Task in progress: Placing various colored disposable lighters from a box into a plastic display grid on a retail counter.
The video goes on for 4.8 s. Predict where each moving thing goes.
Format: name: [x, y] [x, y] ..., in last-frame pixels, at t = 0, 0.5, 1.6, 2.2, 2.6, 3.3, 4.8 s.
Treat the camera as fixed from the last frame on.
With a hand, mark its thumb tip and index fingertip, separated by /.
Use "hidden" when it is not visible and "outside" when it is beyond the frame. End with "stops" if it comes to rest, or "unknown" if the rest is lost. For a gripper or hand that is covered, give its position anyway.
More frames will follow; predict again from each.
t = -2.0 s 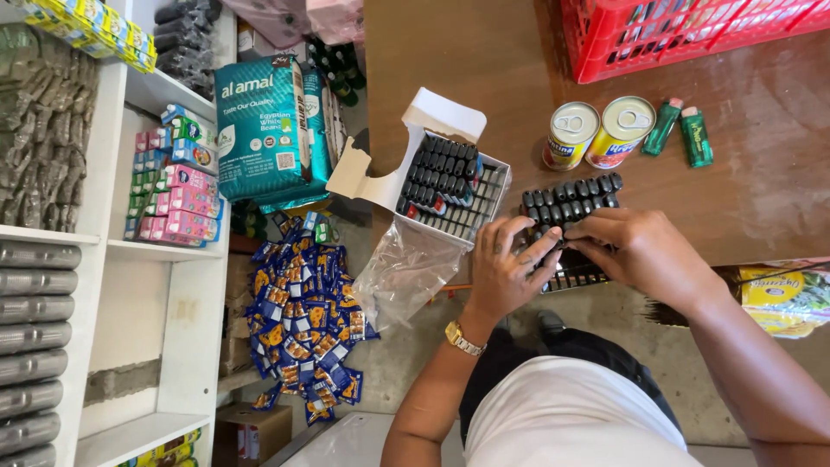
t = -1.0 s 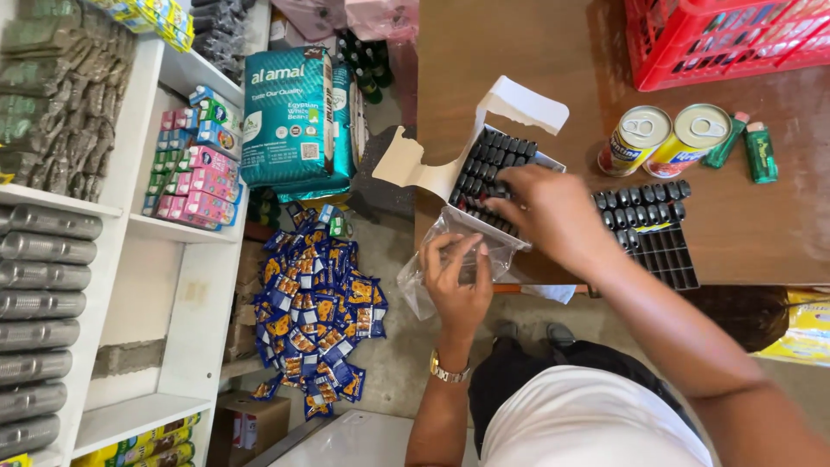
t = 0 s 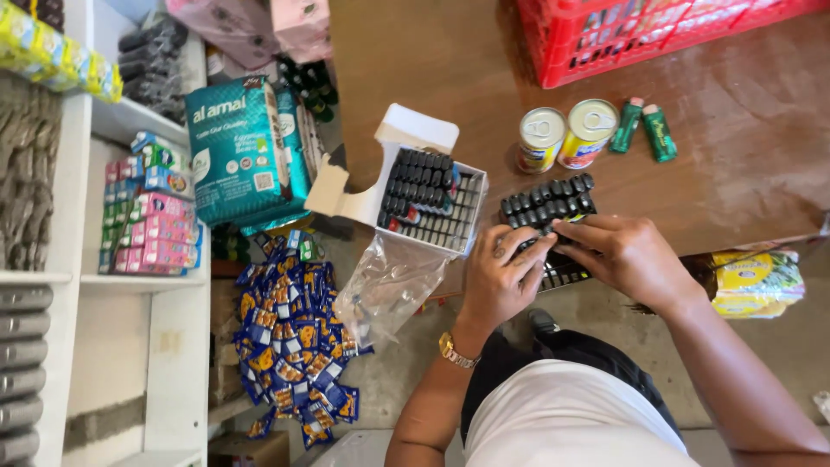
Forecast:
red disposable lighter: hidden hidden [425, 212] [589, 229] [564, 233] hidden hidden
red disposable lighter: hidden hidden hidden hidden hidden [387, 213] [585, 233]
left hand: [541, 257]/[551, 237] [434, 277]/[433, 257] [438, 277]/[438, 260] [568, 255]/[574, 238] [552, 259]/[558, 242] [409, 274]/[394, 257] [571, 246]/[573, 235]
right hand: [569, 253]/[559, 225] [443, 252]/[438, 237] [436, 214]/[445, 191] [594, 245]/[595, 219] [577, 251]/[575, 229] [391, 223]/[388, 198] [588, 253]/[587, 222]

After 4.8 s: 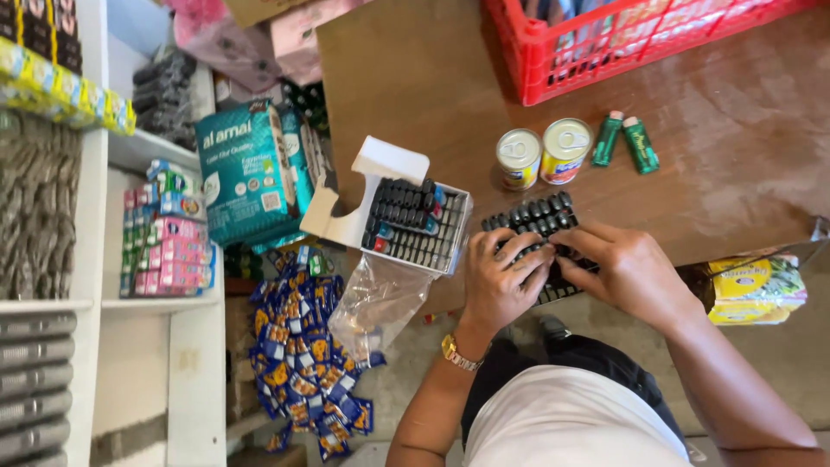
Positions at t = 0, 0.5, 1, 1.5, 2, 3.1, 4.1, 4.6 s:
red disposable lighter: [560, 248] [531, 251] hidden hidden hidden hidden hidden hidden
teal disposable lighter: hidden hidden hidden hidden [382, 216] [509, 269] [492, 281] hidden
left hand: [548, 260]/[549, 250] [533, 276]/[531, 255] [394, 285]/[379, 268] [417, 270]/[406, 259] [414, 266]/[408, 249] [468, 278]/[460, 259] [515, 294]/[486, 252] [521, 299]/[495, 260]
right hand: [564, 267]/[561, 237] [543, 265]/[535, 239] [395, 232]/[390, 217] [382, 222]/[374, 209] [403, 220]/[380, 199] [512, 279]/[509, 249] [506, 300]/[498, 283] [406, 235]/[408, 208]

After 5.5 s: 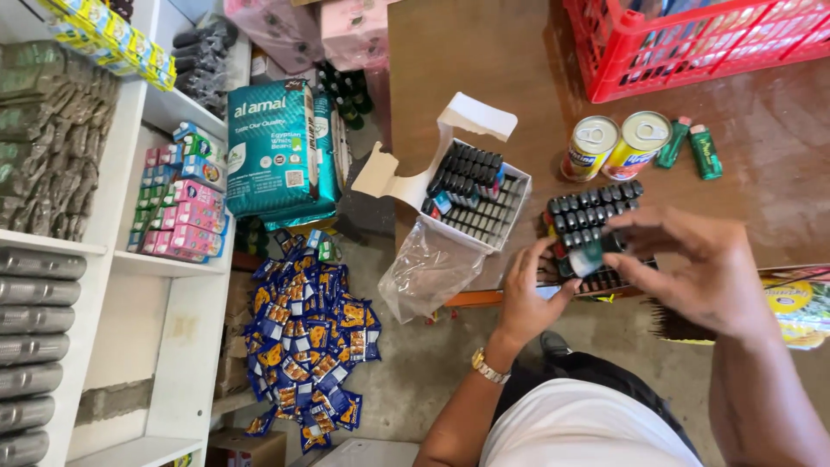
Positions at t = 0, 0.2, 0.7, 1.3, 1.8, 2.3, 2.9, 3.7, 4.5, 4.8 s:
teal disposable lighter: [594, 254] [599, 266] [589, 267] [586, 276] hidden hidden hidden hidden hidden hidden
teal disposable lighter: hidden hidden hidden hidden hidden [489, 187] [503, 175] [603, 255] hidden hidden
left hand: [579, 280]/[547, 237] [589, 290]/[564, 245] [588, 290]/[584, 254] [581, 286]/[576, 260] [588, 283]/[579, 258] [609, 273]/[602, 245] [595, 267]/[599, 244] [595, 274]/[593, 240] [592, 262]/[585, 241] [587, 255]/[583, 236]
right hand: [614, 262]/[617, 226] [620, 272]/[627, 258] [595, 267]/[607, 256] [597, 286]/[597, 269] [608, 285]/[598, 265] [485, 195]/[493, 187] [494, 185]/[503, 157] [619, 268]/[623, 243] [595, 245]/[593, 226] [465, 194]/[463, 179]

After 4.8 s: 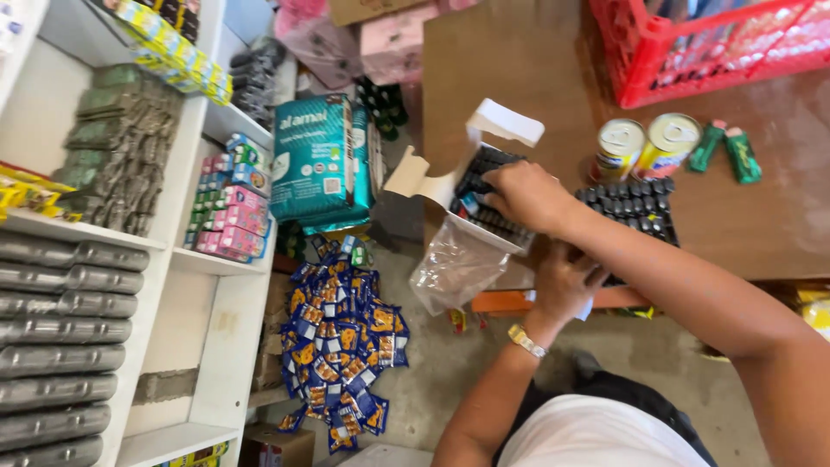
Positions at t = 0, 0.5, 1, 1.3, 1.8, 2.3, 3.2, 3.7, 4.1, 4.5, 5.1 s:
teal disposable lighter: hidden [512, 184] [641, 255] [620, 260] hidden hidden hidden hidden hidden hidden hidden
teal disposable lighter: hidden hidden hidden hidden hidden hidden [631, 210] [647, 252] [644, 253] hidden hidden
left hand: [611, 264]/[606, 244] [613, 267]/[615, 245] [624, 277]/[618, 240] [630, 278]/[623, 240] [628, 275]/[632, 248] [637, 282]/[628, 249] [634, 272]/[629, 246] [643, 272]/[635, 244] [637, 272]/[637, 250] [638, 279]/[637, 256] [633, 290]/[632, 247]
right hand: [486, 200]/[485, 186] [503, 195]/[511, 169] [655, 268]/[656, 244] [640, 275]/[634, 253] [637, 280]/[633, 263] [530, 224]/[527, 208] [658, 229]/[667, 190] [654, 271]/[656, 246] [654, 274]/[648, 250] [535, 219]/[531, 200] [485, 200]/[493, 190]

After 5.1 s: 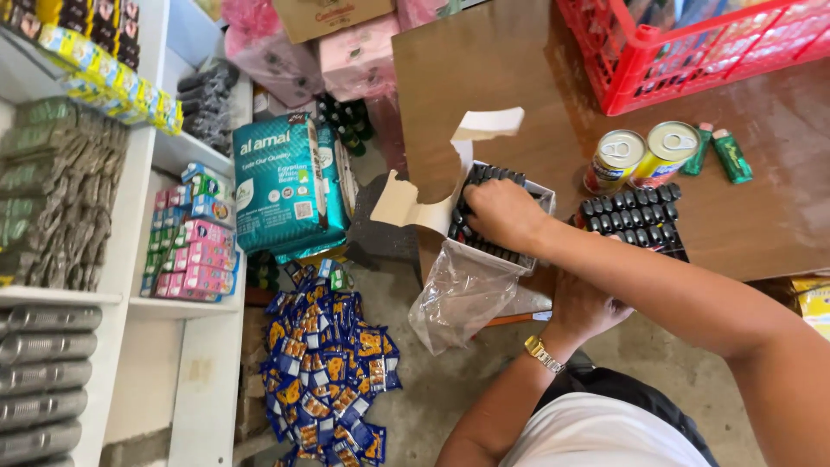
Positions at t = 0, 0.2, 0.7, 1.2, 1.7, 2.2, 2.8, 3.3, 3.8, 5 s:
teal disposable lighter: hidden hidden [482, 196] [684, 255] [651, 257] hidden hidden hidden hidden hidden
pink disposable lighter: hidden hidden hidden hidden hidden hidden [534, 196] [651, 265] [625, 279] hidden
left hand: [636, 295]/[630, 252] [637, 295]/[641, 254] [634, 289]/[637, 257] [642, 281]/[641, 254] [639, 274]/[639, 247] [622, 284]/[612, 252] [627, 285]/[623, 253] [631, 295]/[625, 254] [621, 296]/[611, 250] [621, 288]/[619, 268]
right hand: [475, 218]/[482, 207] [476, 214]/[483, 208] [479, 209]/[485, 185] [704, 268]/[705, 237] [660, 273]/[659, 249] [644, 262]/[637, 230] [534, 214]/[539, 194] [670, 283]/[656, 251] [628, 295]/[637, 284] [517, 205]/[517, 183]

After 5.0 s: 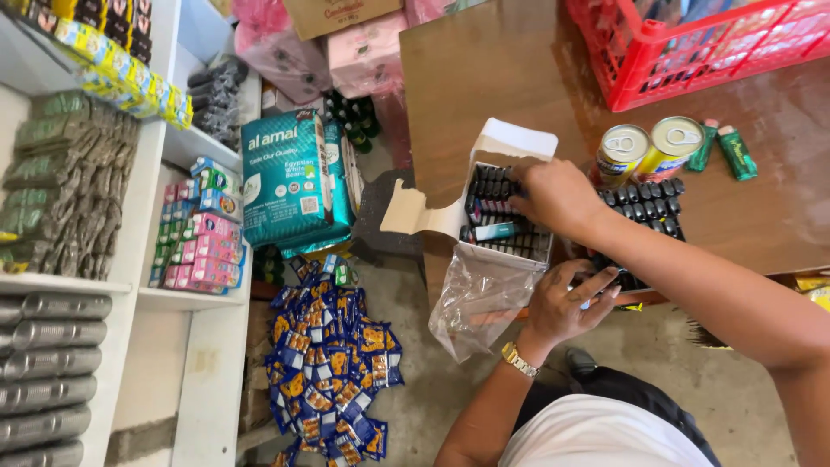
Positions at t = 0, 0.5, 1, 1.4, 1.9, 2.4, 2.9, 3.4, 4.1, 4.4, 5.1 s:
pink disposable lighter: [515, 189] [594, 226] [633, 277] [615, 271] [616, 277] [614, 274] hidden hidden hidden hidden hidden
pink disposable lighter: hidden hidden hidden hidden hidden hidden hidden [500, 202] [646, 273] [633, 277] hidden
left hand: [616, 291]/[614, 270] [614, 291]/[611, 272] [616, 299]/[612, 274] [615, 292]/[606, 269] [618, 301]/[608, 265] [618, 298]/[608, 268] [608, 287]/[628, 267] [615, 288]/[628, 266] [620, 291]/[629, 266] [623, 292]/[625, 261] [631, 287]/[647, 273]
right hand: [513, 203]/[514, 181] [621, 214]/[628, 196] [635, 271]/[639, 259] [625, 279]/[628, 270] [621, 289]/[629, 279] [621, 268]/[636, 266] [500, 210]/[515, 193] [502, 205]/[504, 192] [658, 291]/[656, 267] [647, 297]/[641, 276] [621, 216]/[618, 204]

